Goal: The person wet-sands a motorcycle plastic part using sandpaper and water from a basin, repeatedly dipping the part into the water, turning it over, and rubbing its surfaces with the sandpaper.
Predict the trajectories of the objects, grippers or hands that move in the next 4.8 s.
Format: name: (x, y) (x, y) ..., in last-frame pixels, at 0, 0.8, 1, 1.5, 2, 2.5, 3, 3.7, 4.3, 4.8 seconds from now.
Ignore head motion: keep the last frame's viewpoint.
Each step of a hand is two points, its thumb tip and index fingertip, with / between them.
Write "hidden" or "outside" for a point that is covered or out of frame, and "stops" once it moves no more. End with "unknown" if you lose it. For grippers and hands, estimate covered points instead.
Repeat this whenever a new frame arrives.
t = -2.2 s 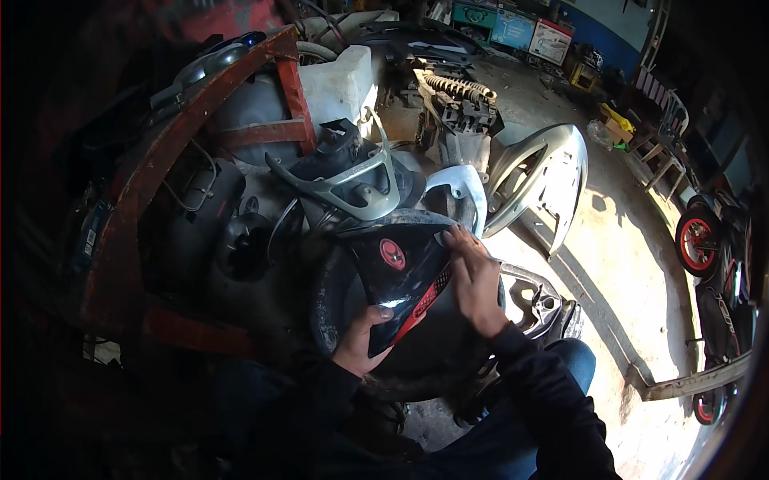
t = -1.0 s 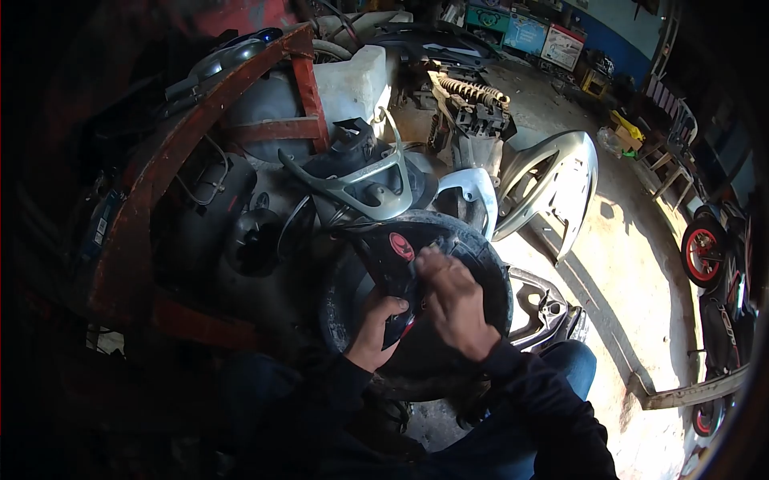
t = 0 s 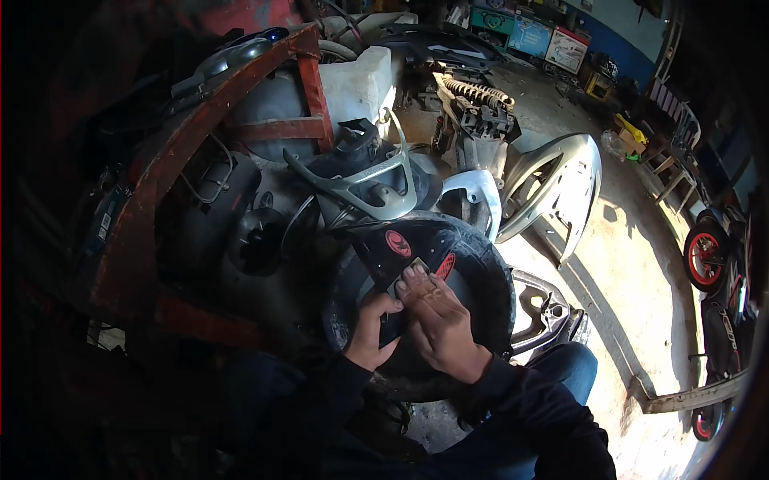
black motorcycle cover with red emblem: (400, 263) (402, 265) (401, 262) (406, 260) (405, 261) (398, 260) (407, 267) (406, 276) stops
small piece of sandpaper: (407, 276) (414, 273) (411, 279) (398, 289) (394, 289) (398, 274) (452, 241) (445, 245) (445, 255) (447, 254)
left hand: (415, 316)/(398, 285) (403, 324)/(400, 278) (392, 293)/(405, 279) (368, 270)/(405, 270) (375, 264)/(400, 258) (361, 268)/(404, 271) (397, 306)/(412, 272) (411, 327)/(410, 282) (409, 325)/(414, 276) (412, 328)/(417, 284)
right hand: (415, 314)/(404, 284) (426, 310)/(411, 284) (417, 322)/(400, 297) (410, 331)/(397, 302) (402, 337)/(388, 304) (409, 326)/(395, 294) (458, 273)/(450, 241) (444, 277)/(440, 243) (437, 291)/(432, 257) (451, 279)/(443, 252)

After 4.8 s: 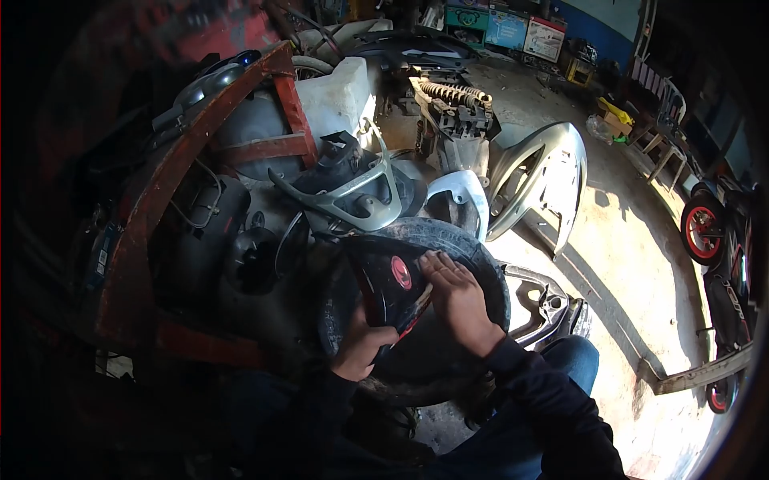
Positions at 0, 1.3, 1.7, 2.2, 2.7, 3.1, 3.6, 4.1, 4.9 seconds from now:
black motorcycle cover with red emblem: (389, 286) (399, 284) (389, 281) (387, 280) (398, 281) (416, 288) (417, 288) (401, 262) (402, 273)
small piece of sandpaper: (429, 260) (446, 246) (426, 264) (429, 259) (428, 255) (423, 252) (422, 255) (463, 247) (440, 259)
left hand: (399, 335)/(401, 293) (400, 348)/(401, 294) (390, 343)/(395, 286) (391, 343)/(395, 286) (408, 344)/(408, 290) (427, 346)/(420, 298) (416, 351)/(420, 313) (416, 330)/(398, 270) (350, 277)/(382, 268)
right hand: (436, 284)/(425, 259) (453, 272)/(441, 246) (439, 294)/(425, 269) (441, 286)/(428, 260) (443, 278)/(427, 255) (433, 280)/(419, 251) (436, 281)/(420, 255) (464, 258)/(461, 243) (454, 279)/(438, 261)

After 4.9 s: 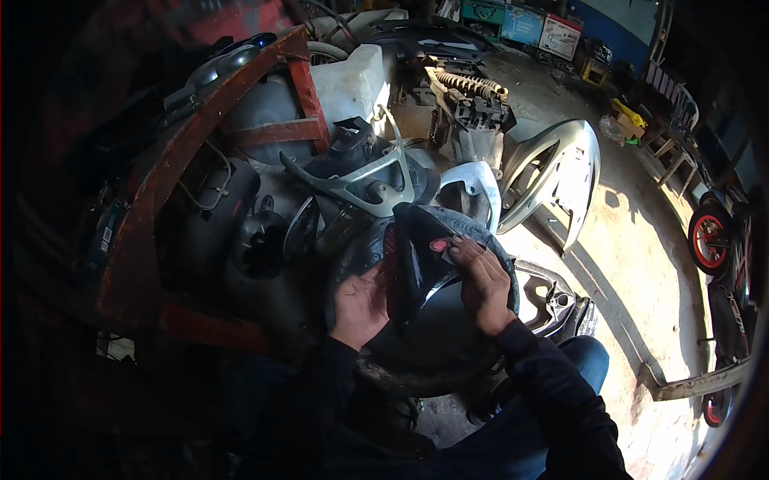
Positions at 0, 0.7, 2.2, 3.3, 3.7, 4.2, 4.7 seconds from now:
black motorcycle cover with red emblem: (416, 259) (382, 259) (376, 249) (387, 250) (390, 250) (386, 245) (385, 241)
small piece of sandpaper: (455, 247) (414, 292) (416, 284) (427, 267) (432, 256) hidden hidden
left hand: (363, 261)/(396, 254) (372, 256)/(372, 250) (379, 248)/(375, 243) (392, 249)/(387, 245) (394, 253)/(392, 248) (381, 248)/(381, 235) (348, 242)/(380, 235)
right hand: (468, 268)/(454, 249) (417, 330)/(399, 301) (415, 321)/(405, 289) (424, 296)/(421, 263) (430, 288)/(426, 253) (465, 285)/(451, 240) (433, 336)/(389, 306)

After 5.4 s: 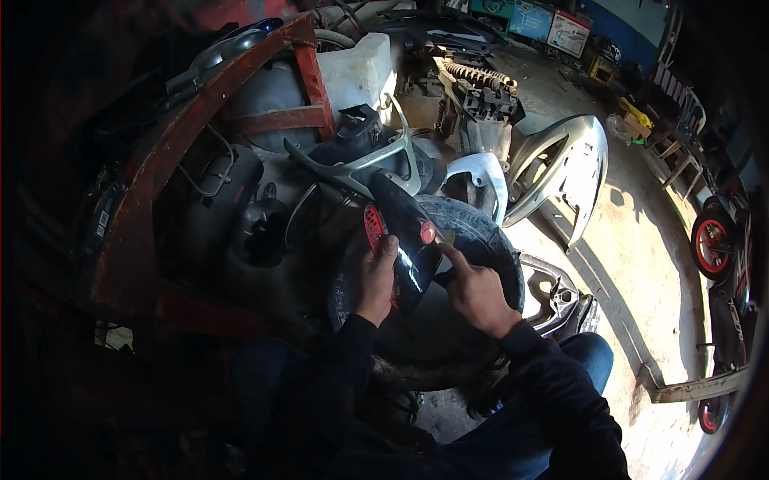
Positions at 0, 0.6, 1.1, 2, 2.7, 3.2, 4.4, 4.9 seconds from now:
black motorcycle cover with red emblem: (404, 238) (397, 294) (398, 287) (408, 230) (419, 237) (413, 236) (407, 259) (400, 258)
small piece of sandpaper: (446, 277) hidden hidden (468, 263) (477, 256) (479, 249) (455, 257) (455, 258)
left hand: (388, 237)/(400, 238) (384, 289)/(384, 286) (390, 287)/(374, 280) (388, 227)/(388, 217) (401, 256)/(400, 230) (402, 256)/(397, 223) (413, 265)/(412, 250) (419, 268)/(406, 250)
right hand: (456, 285)/(444, 244) (453, 308)/(451, 304) (468, 300)/(470, 301) (466, 270)/(466, 256) (487, 261)/(478, 253) (486, 255)/(479, 239) (453, 295)/(441, 263) (448, 290)/(444, 260)

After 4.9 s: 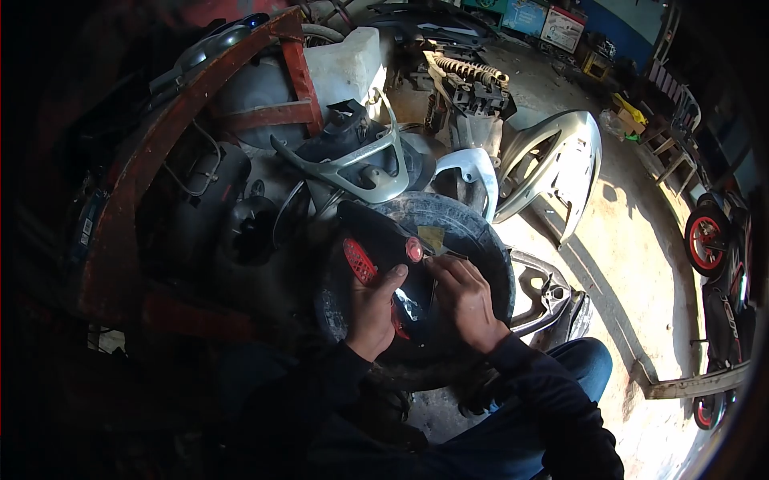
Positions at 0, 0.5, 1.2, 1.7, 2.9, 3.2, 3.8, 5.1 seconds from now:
small piece of sandpaper: (442, 259) (433, 263) (438, 272) (439, 271) (459, 253) (466, 248) (459, 251) (446, 252)
left hand: (404, 270)/(391, 251) (397, 265)/(385, 253) (393, 263)/(386, 246) (378, 259)/(379, 243) (384, 261)/(387, 242) (388, 264)/(391, 247) (387, 262)/(393, 244) (397, 262)/(394, 246)
right hand: (436, 292)/(431, 262) (429, 292)/(418, 268) (435, 303)/(423, 276) (442, 305)/(424, 280) (458, 289)/(444, 263) (462, 280)/(450, 252) (462, 280)/(447, 254) (449, 277)/(436, 249)

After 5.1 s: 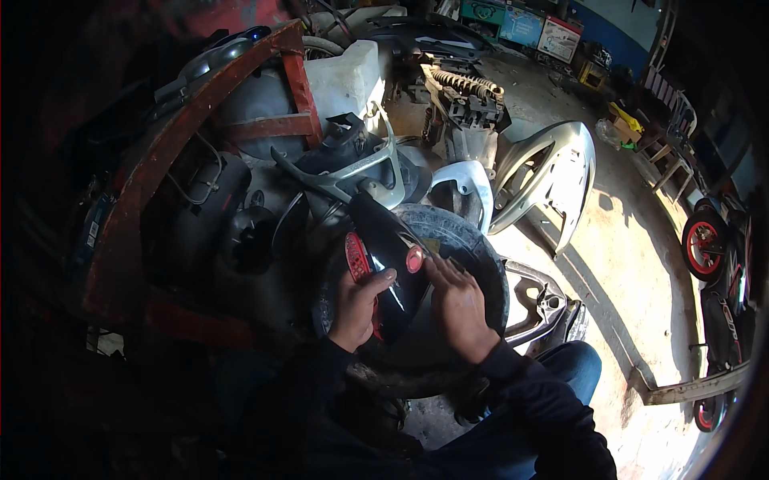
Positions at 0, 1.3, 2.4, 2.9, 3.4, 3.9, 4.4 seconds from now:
black motorcycle cover with red emblem: (388, 262) (389, 271) (387, 263) (389, 264) (384, 265) (379, 253) (363, 246)
small piece of sandpaper: (439, 262) (445, 261) (435, 272) (453, 255) (440, 258) (417, 264) (403, 266)
left hand: (391, 271)/(388, 256) (381, 267)/(386, 255) (383, 261)/(389, 251) (376, 259)/(386, 250) (376, 260)/(381, 251) (383, 253)/(382, 246) (369, 248)/(370, 244)
right hand: (441, 286)/(429, 259) (449, 284)/(432, 261) (444, 299)/(424, 276) (456, 284)/(439, 259) (437, 298)/(424, 267) (413, 304)/(403, 269) (401, 304)/(389, 272)

